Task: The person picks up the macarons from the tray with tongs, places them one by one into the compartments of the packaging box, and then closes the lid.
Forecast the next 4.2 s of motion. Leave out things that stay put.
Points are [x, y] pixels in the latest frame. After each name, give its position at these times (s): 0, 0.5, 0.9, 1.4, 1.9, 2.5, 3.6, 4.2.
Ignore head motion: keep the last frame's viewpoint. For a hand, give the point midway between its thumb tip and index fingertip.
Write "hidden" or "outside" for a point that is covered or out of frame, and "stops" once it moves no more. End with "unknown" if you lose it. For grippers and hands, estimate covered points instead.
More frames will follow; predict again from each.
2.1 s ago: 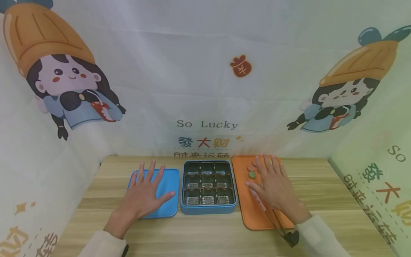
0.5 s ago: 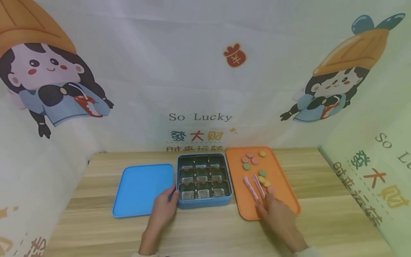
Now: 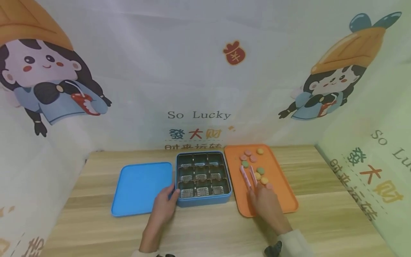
pink-tipped tongs: [251, 183] [250, 176] [250, 176] [241, 169] [229, 169] [224, 171] [224, 171] [227, 167]
green macaron: [245, 164] [245, 164] [246, 163] [235, 154] [221, 155] [217, 158] [217, 160] [214, 164]
right hand: [245, 187] [244, 181] [243, 181] [235, 177] [226, 176] [223, 178] [222, 179] [225, 175]

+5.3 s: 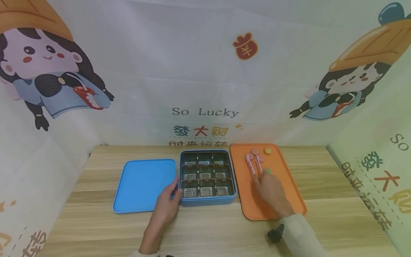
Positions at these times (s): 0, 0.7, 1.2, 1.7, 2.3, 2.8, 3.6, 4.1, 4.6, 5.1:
pink-tipped tongs: [256, 169] [255, 168] [250, 166] [235, 164] [216, 168] [214, 168] [238, 164] [266, 171] [265, 169] [264, 168]
pink macaron: [251, 156] [250, 155] [246, 152] [228, 150] [208, 157] [207, 158] [204, 163] stops
right hand: [250, 175] [248, 175] [245, 174] [232, 173] [216, 176] [214, 177] [234, 167] [257, 175] stops

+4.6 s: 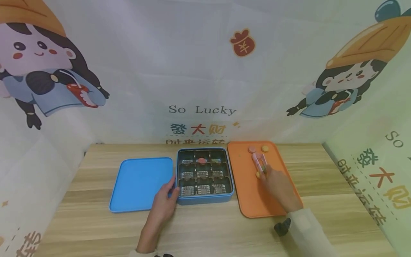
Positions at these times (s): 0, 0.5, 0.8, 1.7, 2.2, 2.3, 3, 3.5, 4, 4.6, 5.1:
pink-tipped tongs: [262, 167] [261, 166] [260, 165] [229, 162] [209, 164] [206, 165] [195, 168] [196, 169] [200, 167] [241, 157] [265, 157]
pink macaron: [259, 156] [258, 155] [257, 153] [223, 149] [202, 152] [199, 153] [187, 157] [186, 162] stops
right hand: [255, 170] [254, 171] [253, 170] [225, 167] [208, 167] [205, 167] [195, 169] [196, 170] [199, 167] [235, 160] [256, 159]

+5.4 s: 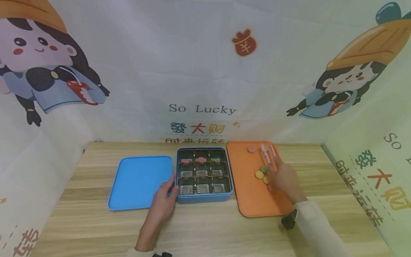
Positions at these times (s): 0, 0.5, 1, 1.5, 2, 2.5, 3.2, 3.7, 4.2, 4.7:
pink-tipped tongs: [270, 159] [269, 160] [269, 160] [267, 160] [255, 167] [248, 176] [234, 183] [233, 182] [235, 182] [258, 176]
yellow macaron: [266, 149] [266, 149] [266, 148] [262, 147] [248, 153] [239, 161] [223, 170] [222, 170] [218, 172] [218, 172]
right hand: [260, 159] [261, 162] [260, 163] [259, 160] [249, 171] [243, 178] [232, 184] [231, 184] [233, 183] [251, 178]

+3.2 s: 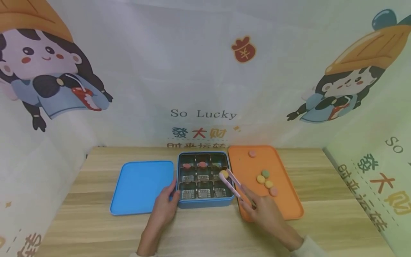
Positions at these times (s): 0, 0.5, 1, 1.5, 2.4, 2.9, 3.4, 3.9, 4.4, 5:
pink-tipped tongs: [235, 187] [234, 187] [236, 187] [259, 181] [273, 186] [272, 184] [263, 181] [250, 181] [230, 181] [217, 185]
green macaron: [265, 173] [265, 173] [265, 173] [265, 173] [267, 173] [266, 172] [256, 169] [241, 167] [223, 168] [209, 172]
right hand: [234, 189] [233, 189] [234, 188] [253, 182] [267, 186] [265, 185] [256, 184] [244, 184] [229, 185] [217, 186]

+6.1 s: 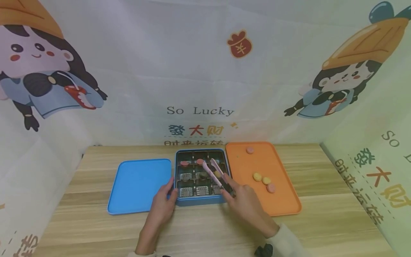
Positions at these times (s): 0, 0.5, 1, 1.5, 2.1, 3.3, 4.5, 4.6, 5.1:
pink-tipped tongs: [219, 177] [244, 164] [258, 166] [255, 160] [254, 162] [231, 166] [199, 184] [199, 184] [208, 180]
pink macaron: [250, 150] [250, 150] [250, 150] [250, 150] [249, 152] [224, 154] [188, 174] [187, 174] [184, 175]
right hand: [217, 178] [238, 165] [249, 168] [247, 163] [247, 164] [229, 169] [200, 186] [200, 186] [209, 182]

